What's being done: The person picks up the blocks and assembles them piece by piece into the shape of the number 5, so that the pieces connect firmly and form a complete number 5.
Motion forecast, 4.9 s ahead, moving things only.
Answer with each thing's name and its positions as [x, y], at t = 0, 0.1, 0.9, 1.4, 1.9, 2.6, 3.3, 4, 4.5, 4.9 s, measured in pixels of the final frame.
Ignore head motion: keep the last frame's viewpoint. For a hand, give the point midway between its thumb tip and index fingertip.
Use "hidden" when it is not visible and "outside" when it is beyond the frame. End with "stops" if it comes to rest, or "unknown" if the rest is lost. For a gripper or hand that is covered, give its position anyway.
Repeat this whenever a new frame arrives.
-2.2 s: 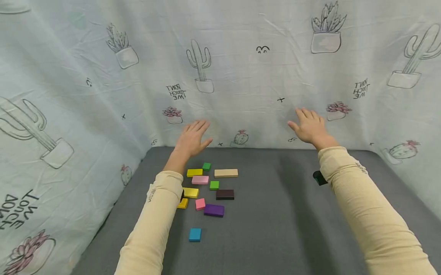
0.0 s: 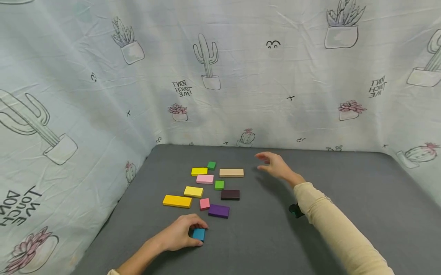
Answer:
long natural wood block: [232, 173] [232, 173] [232, 173] [232, 173] [231, 172] [230, 172] [243, 168] [269, 169] [276, 171] [276, 170]
right hand: [255, 163] [253, 164] [238, 170] [234, 171] [231, 173] [229, 174] [243, 169] [269, 170] [277, 173] [277, 172]

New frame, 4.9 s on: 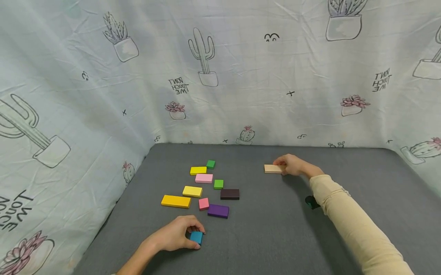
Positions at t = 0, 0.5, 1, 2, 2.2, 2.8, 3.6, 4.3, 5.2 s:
small coral pink square block: [204, 203] [204, 203] [204, 203] [204, 203] [204, 203] [204, 203] [204, 202] [204, 201] [234, 172]
right hand: [277, 170] [274, 167] [255, 161] [211, 189] [207, 193] [195, 204] [196, 206] [197, 204] [229, 174]

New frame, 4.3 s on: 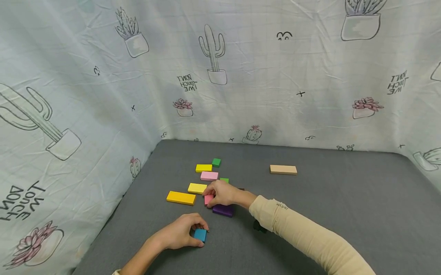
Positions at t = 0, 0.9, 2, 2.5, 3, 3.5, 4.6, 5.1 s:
small coral pink square block: [209, 199] [240, 172] [301, 163] [303, 170] [300, 170] stops
right hand: [202, 202] [235, 174] [297, 164] [300, 171] [296, 172] [295, 172] [296, 169] [286, 162]

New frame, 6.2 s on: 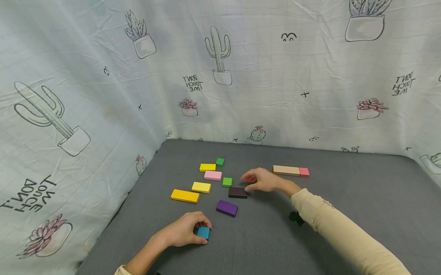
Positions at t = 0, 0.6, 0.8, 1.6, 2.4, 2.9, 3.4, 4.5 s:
dark brown rectangular block: [238, 192] [237, 192] [238, 192] [249, 178] [268, 176] [276, 183] stops
right hand: [242, 186] [233, 194] [232, 194] [245, 179] [265, 176] [276, 182] [280, 184] [277, 186]

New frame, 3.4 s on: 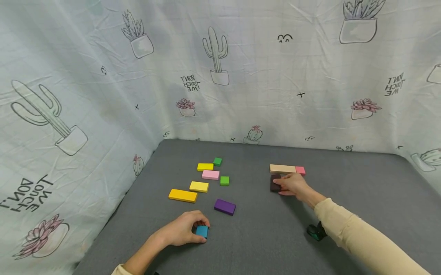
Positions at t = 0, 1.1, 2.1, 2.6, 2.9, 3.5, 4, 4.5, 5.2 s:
right hand: [277, 183] [274, 185] [274, 182] [274, 182] [274, 182] [274, 170] [260, 172] [239, 186] [224, 204]

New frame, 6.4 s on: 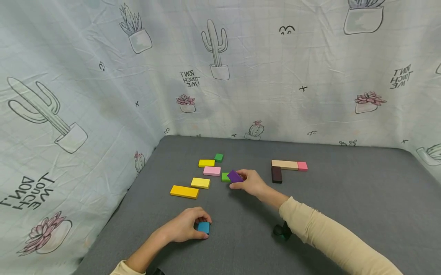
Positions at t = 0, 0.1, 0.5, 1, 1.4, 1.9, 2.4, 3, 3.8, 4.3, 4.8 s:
purple rectangular block: [236, 178] [239, 175] [249, 174] [267, 174] [275, 181] [278, 191] stops
right hand: [230, 181] [234, 177] [246, 173] [265, 173] [275, 180] [279, 190] [280, 191] [278, 191] [278, 191] [278, 191] [279, 180]

